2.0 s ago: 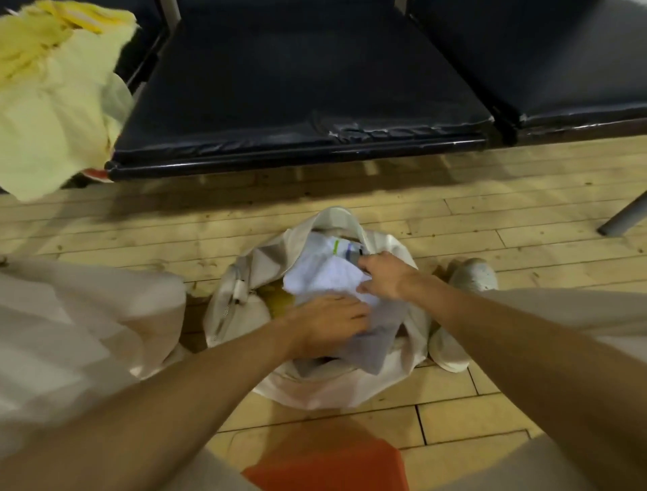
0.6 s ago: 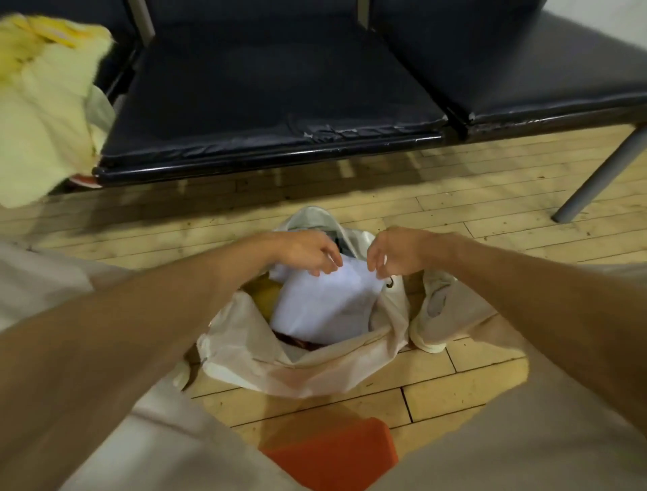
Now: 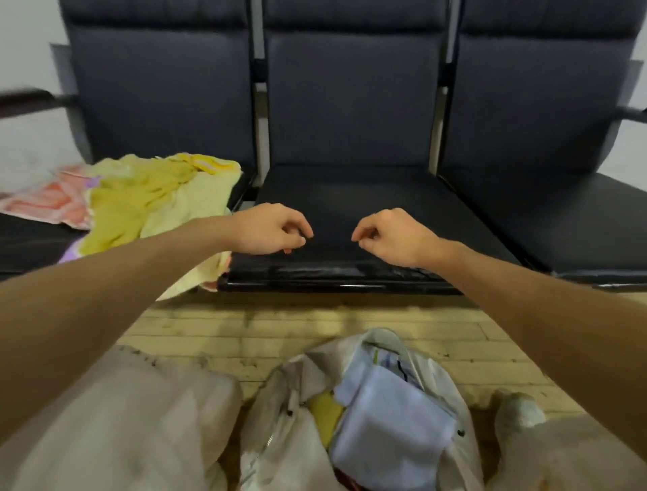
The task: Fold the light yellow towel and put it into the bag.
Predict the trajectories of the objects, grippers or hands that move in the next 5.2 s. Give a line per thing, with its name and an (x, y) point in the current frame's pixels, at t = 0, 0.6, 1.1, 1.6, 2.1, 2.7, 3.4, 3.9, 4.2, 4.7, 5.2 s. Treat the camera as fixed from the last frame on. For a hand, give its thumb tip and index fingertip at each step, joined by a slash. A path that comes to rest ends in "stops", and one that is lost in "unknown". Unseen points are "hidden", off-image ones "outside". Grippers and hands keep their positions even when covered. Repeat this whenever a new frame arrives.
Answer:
light yellow towel: (192, 213) (192, 213) (177, 229) (247, 180) (323, 188) (339, 233) (393, 259) (395, 270) (398, 259) (417, 250) (411, 259)
yellow towel with white trim: (136, 197) (136, 197) (136, 197) (136, 197) (136, 197) (136, 197) (136, 197) (204, 208) (197, 207) (219, 198) (187, 201)
left hand: (306, 239)/(314, 237) (141, 232)/(122, 229) (134, 228)/(135, 219) (176, 200)/(171, 212) (264, 186)/(264, 196) (318, 214)/(311, 216) (329, 230)/(328, 224) (311, 201)/(309, 205) (294, 187)/(287, 194) (312, 211)/(312, 222) (384, 181)/(393, 210)
right hand: (362, 240)/(351, 241) (227, 228)/(218, 228) (182, 245)/(199, 244) (280, 150)/(269, 152) (395, 155)/(383, 147) (388, 236)/(400, 233) (351, 241)/(354, 242) (375, 217)/(375, 224) (373, 209)/(384, 213) (413, 197)/(426, 200) (404, 180)/(394, 184)

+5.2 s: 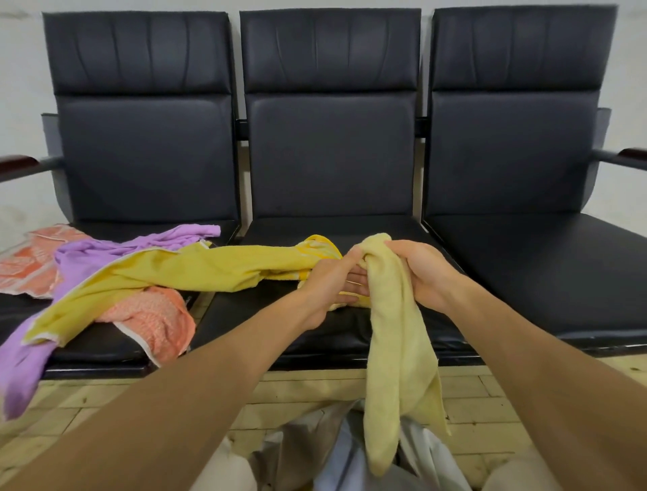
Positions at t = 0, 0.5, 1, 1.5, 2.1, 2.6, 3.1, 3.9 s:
light yellow towel: (396, 329) (387, 335) (377, 337) (349, 340) (339, 305) (355, 325) (327, 319) (352, 344)
left hand: (361, 248)/(372, 277) (365, 271)/(365, 276) (314, 261)/(311, 270) (277, 244)/(287, 249) (180, 129)/(186, 131) (131, 60)/(111, 65) (132, 120)/(147, 93) (153, 131)/(156, 124)
right hand: (382, 245)/(374, 248) (376, 263)/(371, 247) (417, 265)/(422, 261) (427, 239)/(416, 234) (491, 153)/(470, 138) (559, 63)/(581, 49) (572, 129)/(577, 100) (599, 148)/(590, 119)

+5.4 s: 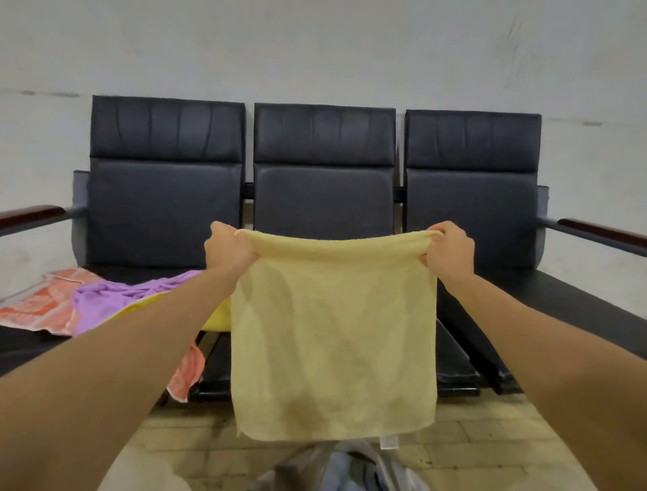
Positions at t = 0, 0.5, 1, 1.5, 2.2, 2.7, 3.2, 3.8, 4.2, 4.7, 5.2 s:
light yellow towel: (334, 334) (333, 374) (337, 359) (333, 350) (336, 358) (335, 359) (365, 359) (401, 365) (374, 361) (356, 369) (379, 472)
left hand: (239, 242)/(236, 235) (286, 319)/(292, 321) (284, 347)/(291, 337) (263, 311)/(271, 309) (259, 337)/(254, 345) (264, 330)/(256, 335) (323, 297)/(311, 296) (405, 328)/(409, 338) (337, 331)/(332, 332) (322, 352)/(302, 287) (346, 487)/(341, 421)
right hand: (436, 244)/(430, 234) (403, 333)/(397, 336) (390, 346)/(381, 337) (417, 311)/(411, 312) (420, 343)/(425, 346) (402, 347)/(412, 349) (414, 344)/(415, 350) (417, 329)/(413, 340) (386, 336)/(396, 330) (349, 318)/(337, 315) (378, 425)/(366, 427)

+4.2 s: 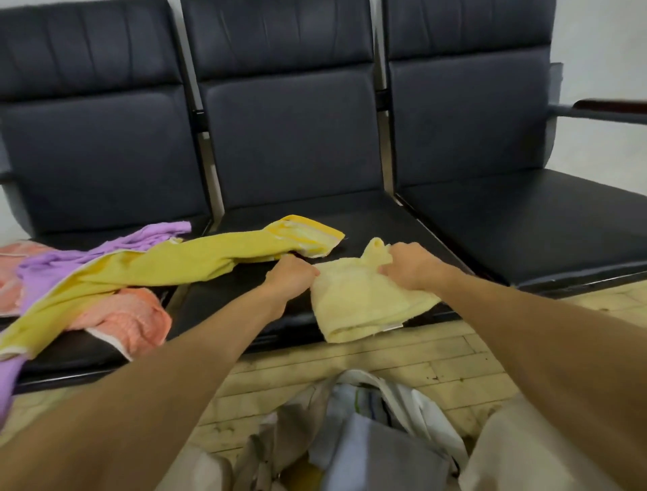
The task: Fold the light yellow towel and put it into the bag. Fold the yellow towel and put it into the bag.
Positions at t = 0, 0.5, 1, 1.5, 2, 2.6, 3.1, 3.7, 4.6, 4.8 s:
light yellow towel: (364, 296) (348, 297) (383, 390) (387, 486) outside (341, 480) (331, 463) (324, 466) (335, 448) (335, 448)
left hand: (319, 267)/(315, 269) (297, 295)/(264, 221) (342, 438)/(333, 366) outside (298, 453)/(302, 428) (278, 434)/(280, 446) (280, 432)/(279, 446) (274, 427)/(274, 437) (275, 358)/(285, 342) (217, 316)/(228, 302)
right hand: (379, 265)/(390, 256) (324, 248)/(309, 247) (373, 368)/(361, 371) (371, 447)/(368, 431) (343, 438)/(338, 414) outside/(317, 451) outside/(304, 488) outside/(282, 461) (327, 344)/(316, 349) (301, 304)/(288, 301)

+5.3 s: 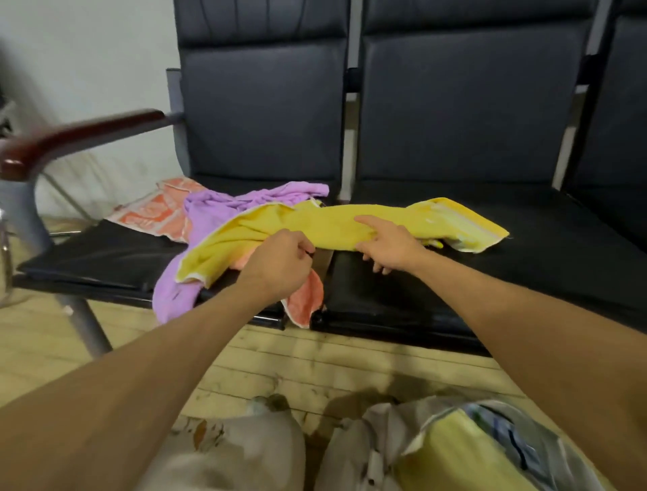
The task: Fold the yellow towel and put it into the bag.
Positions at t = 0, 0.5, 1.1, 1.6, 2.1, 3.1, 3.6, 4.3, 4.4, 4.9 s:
yellow towel with white trim: (329, 225) (326, 223) (480, 283) (493, 307) (446, 279) (493, 292) (547, 309) outside outside outside
left hand: (303, 250)/(312, 247) (344, 253)/(355, 244) (477, 252)/(478, 242) (490, 265)/(484, 278) (384, 240)/(393, 236) (370, 222)/(372, 225) (446, 149)/(422, 168) outside outside (387, 25)/(375, 29)
right hand: (358, 243)/(355, 219) (410, 184)/(406, 186) (617, 219)/(595, 218) (602, 304)/(594, 309) (532, 276)/(530, 290) outside outside unknown

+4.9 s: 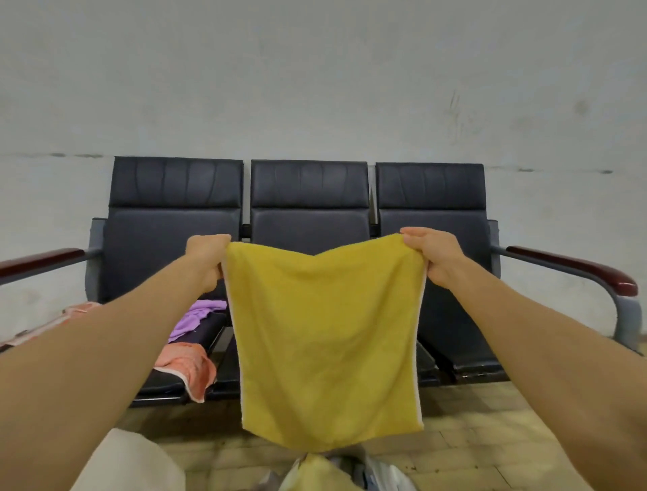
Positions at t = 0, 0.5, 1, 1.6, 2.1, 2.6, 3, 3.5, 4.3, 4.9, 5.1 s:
yellow towel with white trim: (326, 344) (320, 345) (317, 335) (319, 326) (318, 344) (315, 367) (319, 368) (313, 349) (311, 351) (315, 324) (318, 347)
left hand: (233, 244)/(231, 242) (230, 249)/(237, 242) (239, 250)/(241, 252) (244, 242)/(243, 247) (251, 268)/(252, 271) (272, 317)/(270, 319) (279, 361)/(279, 359) (269, 334)/(272, 331) (243, 345)/(234, 345) (254, 319)/(256, 323) (260, 337)/(261, 340)
right hand: (404, 240)/(400, 234) (404, 248)/(403, 247) (396, 249)/(396, 250) (406, 237)/(401, 240) (386, 269)/(387, 270) (363, 309)/(361, 312) (359, 357)/(359, 353) (359, 330)/(355, 335) (379, 344)/(384, 353) (371, 309)/(376, 312) (375, 325)/(377, 328)

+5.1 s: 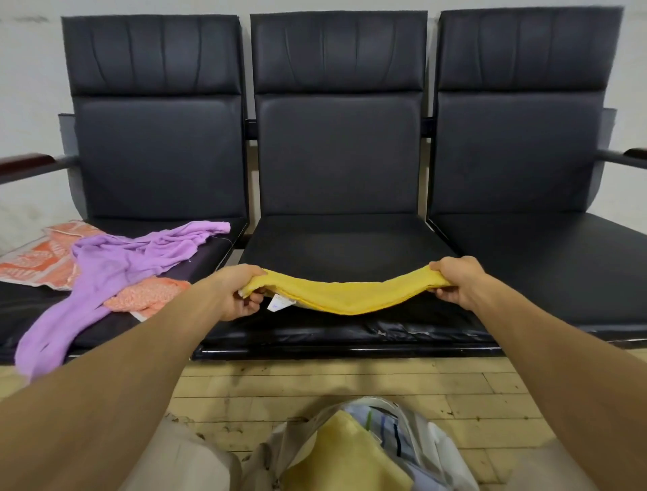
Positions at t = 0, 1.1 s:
left hand: (267, 277)/(266, 283) (252, 308)/(245, 308)
right hand: (430, 266)/(433, 269) (449, 288)/(452, 296)

